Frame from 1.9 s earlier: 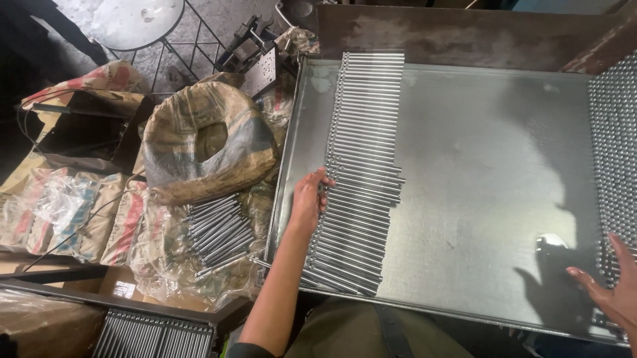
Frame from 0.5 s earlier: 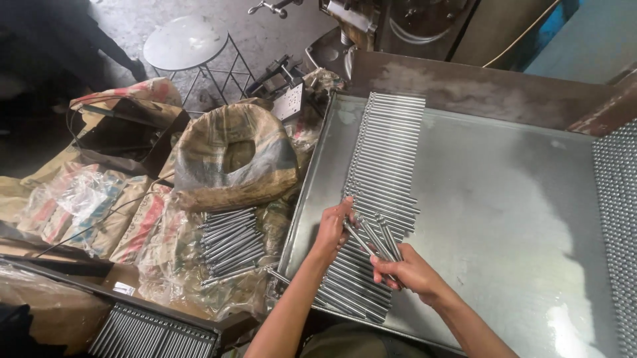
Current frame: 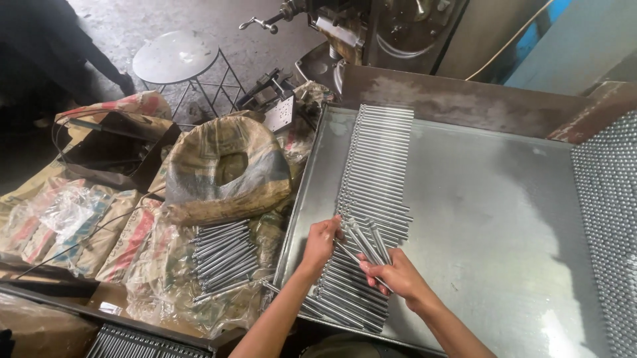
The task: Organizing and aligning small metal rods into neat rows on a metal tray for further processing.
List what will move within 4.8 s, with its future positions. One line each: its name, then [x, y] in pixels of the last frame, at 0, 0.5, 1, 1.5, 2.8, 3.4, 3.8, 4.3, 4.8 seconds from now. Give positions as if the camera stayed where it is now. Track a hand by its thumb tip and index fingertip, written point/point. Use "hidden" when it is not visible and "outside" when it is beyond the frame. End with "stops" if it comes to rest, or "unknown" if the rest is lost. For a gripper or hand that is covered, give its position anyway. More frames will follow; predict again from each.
bunch of steel rods: [367, 248] [361, 240] [360, 236] [366, 235] [361, 232] [357, 241] [365, 235] [358, 233] [356, 234]
left hand: [338, 216]/[342, 239] [337, 205]/[341, 223] [346, 211]/[353, 225] [347, 203]/[347, 223] [324, 196]/[338, 213] [339, 208]/[347, 231] [341, 203]/[345, 223] [324, 201]/[335, 217] [337, 205]/[345, 226]
right hand: [365, 269]/[357, 262] [368, 257]/[366, 243] [368, 254]/[366, 241] [365, 253]/[362, 254] [373, 242]/[367, 228] [359, 252]/[359, 257] [366, 243]/[359, 244] [369, 240]/[364, 235] [359, 246]/[351, 237]

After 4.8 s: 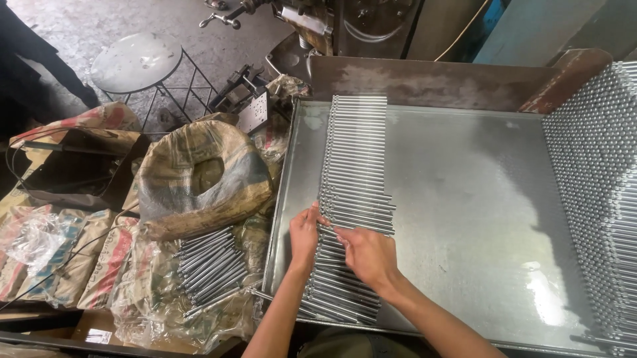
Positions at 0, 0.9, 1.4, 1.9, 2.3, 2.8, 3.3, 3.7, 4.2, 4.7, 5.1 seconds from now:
small metal ring gauge: [318, 220] [278, 221] [282, 225] [286, 227] [288, 225] [297, 217] [321, 211] [325, 197] [325, 192] stops
bunch of steel rods: hidden hidden hidden [606, 274] [599, 279] [479, 250] [387, 230] [351, 209] [349, 203] [355, 195] [350, 198]
left hand: [317, 204]/[327, 225] [267, 201]/[282, 214] [274, 205]/[286, 217] [282, 208]/[289, 220] [286, 207]/[289, 218] [295, 199]/[298, 211] [323, 199]/[334, 206] [331, 182]/[335, 203] [299, 169]/[314, 182] [322, 174]/[330, 192] [313, 163]/[326, 176]

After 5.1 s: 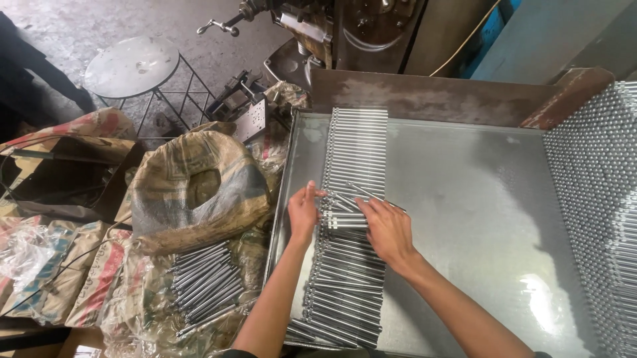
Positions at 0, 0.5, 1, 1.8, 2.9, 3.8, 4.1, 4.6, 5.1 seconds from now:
bunch of steel rods: [349, 218] [343, 220] [348, 224] [348, 219] [350, 218] [343, 225] [342, 227] [341, 231] [343, 232]
left hand: [313, 182]/[325, 195] [338, 190]/[342, 210] [325, 185]/[329, 204] [326, 185]/[334, 205] [316, 201]/[329, 219] [323, 200]/[330, 219] [325, 206]/[332, 225] [318, 197]/[325, 218] [299, 197]/[315, 214]
right hand: [373, 230]/[360, 206] [354, 237]/[357, 235] [347, 238]/[347, 241] [371, 230]/[353, 213] [346, 232]/[345, 238] [347, 236]/[351, 243] [347, 239]/[347, 247] [345, 237]/[337, 230] [359, 238]/[342, 229]

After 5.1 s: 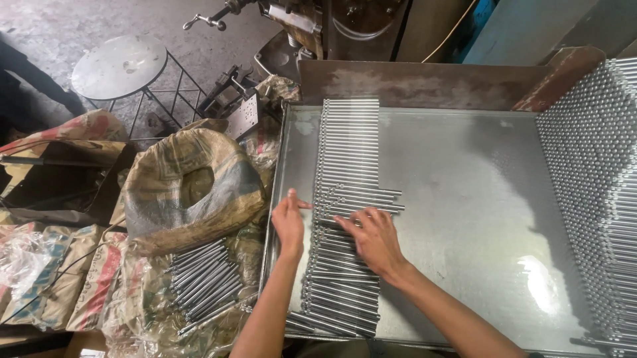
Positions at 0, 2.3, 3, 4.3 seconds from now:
small metal ring gauge: hidden [309, 226] [328, 219] [329, 212]
bunch of steel rods: hidden hidden [594, 249] [356, 227]
left hand: [293, 192]/[309, 208] [307, 206]/[314, 218] [325, 197]/[333, 208] [328, 192]/[332, 211]

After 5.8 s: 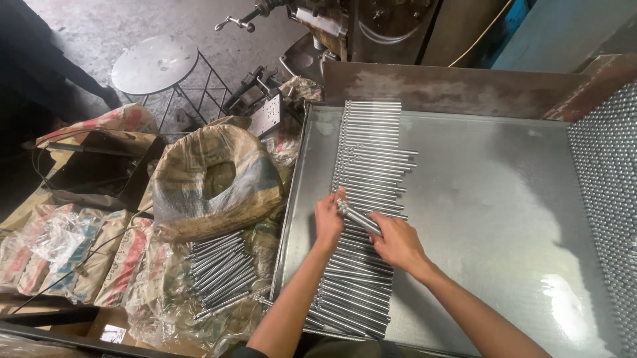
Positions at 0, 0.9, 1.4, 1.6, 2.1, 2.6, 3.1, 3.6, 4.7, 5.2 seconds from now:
small metal ring gauge: [338, 205] [340, 205] [341, 206] [344, 208] [343, 211] [342, 214] hidden hidden [339, 137] [334, 134]
bunch of steel rods: [361, 219] [369, 208] [363, 220] [366, 219] [363, 215] [359, 224] [355, 204] hidden hidden hidden
left hand: [344, 191]/[351, 211] [344, 187]/[349, 206] [340, 185]/[347, 203] [343, 188]/[348, 207] [332, 187]/[344, 206] [340, 192]/[345, 209] [328, 181]/[330, 199] [310, 163]/[320, 180] [352, 133]/[342, 116] [349, 129]/[338, 113]
right hand: [373, 236]/[371, 231] [367, 222]/[365, 228] [368, 230]/[361, 224] [368, 226]/[369, 235] [371, 226]/[366, 220] [361, 227]/[352, 221] [382, 213]/[375, 196] [366, 195]/[359, 177] [364, 159]/[362, 145] [373, 169]/[371, 155]

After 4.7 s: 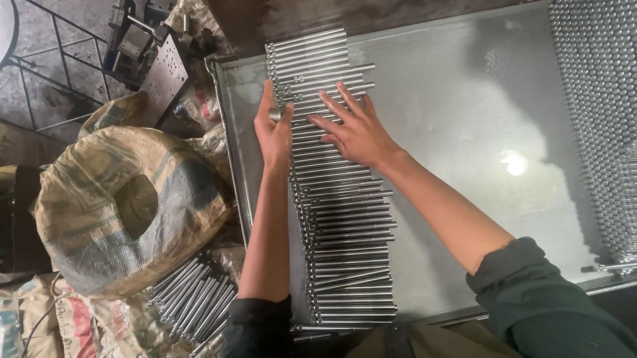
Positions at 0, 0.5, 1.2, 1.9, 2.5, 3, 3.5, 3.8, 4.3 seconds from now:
small metal ring gauge: [275, 114] [266, 116] [275, 87] [278, 84] [276, 78] [266, 86] [276, 90] [276, 77] [278, 135]
long row of steel rods: [333, 179] [331, 178] [328, 171] [330, 170] [329, 166] [330, 166] [331, 170] [331, 172] [339, 181]
left hand: [291, 105]/[268, 81] [285, 105]/[261, 79] [290, 82]/[268, 52] [292, 80]/[266, 47] [290, 77]/[266, 44] [285, 79]/[261, 52] [292, 84]/[264, 58] [292, 78]/[267, 49] [297, 129]/[272, 101]
right hand: [319, 140]/[310, 118] [335, 151]/[327, 130] [343, 61]/[356, 33] [333, 79]/[356, 44] [321, 85]/[342, 39] [312, 136]/[303, 90] [335, 51]/[359, 23] [336, 49]/[358, 17] [338, 145]/[343, 107]

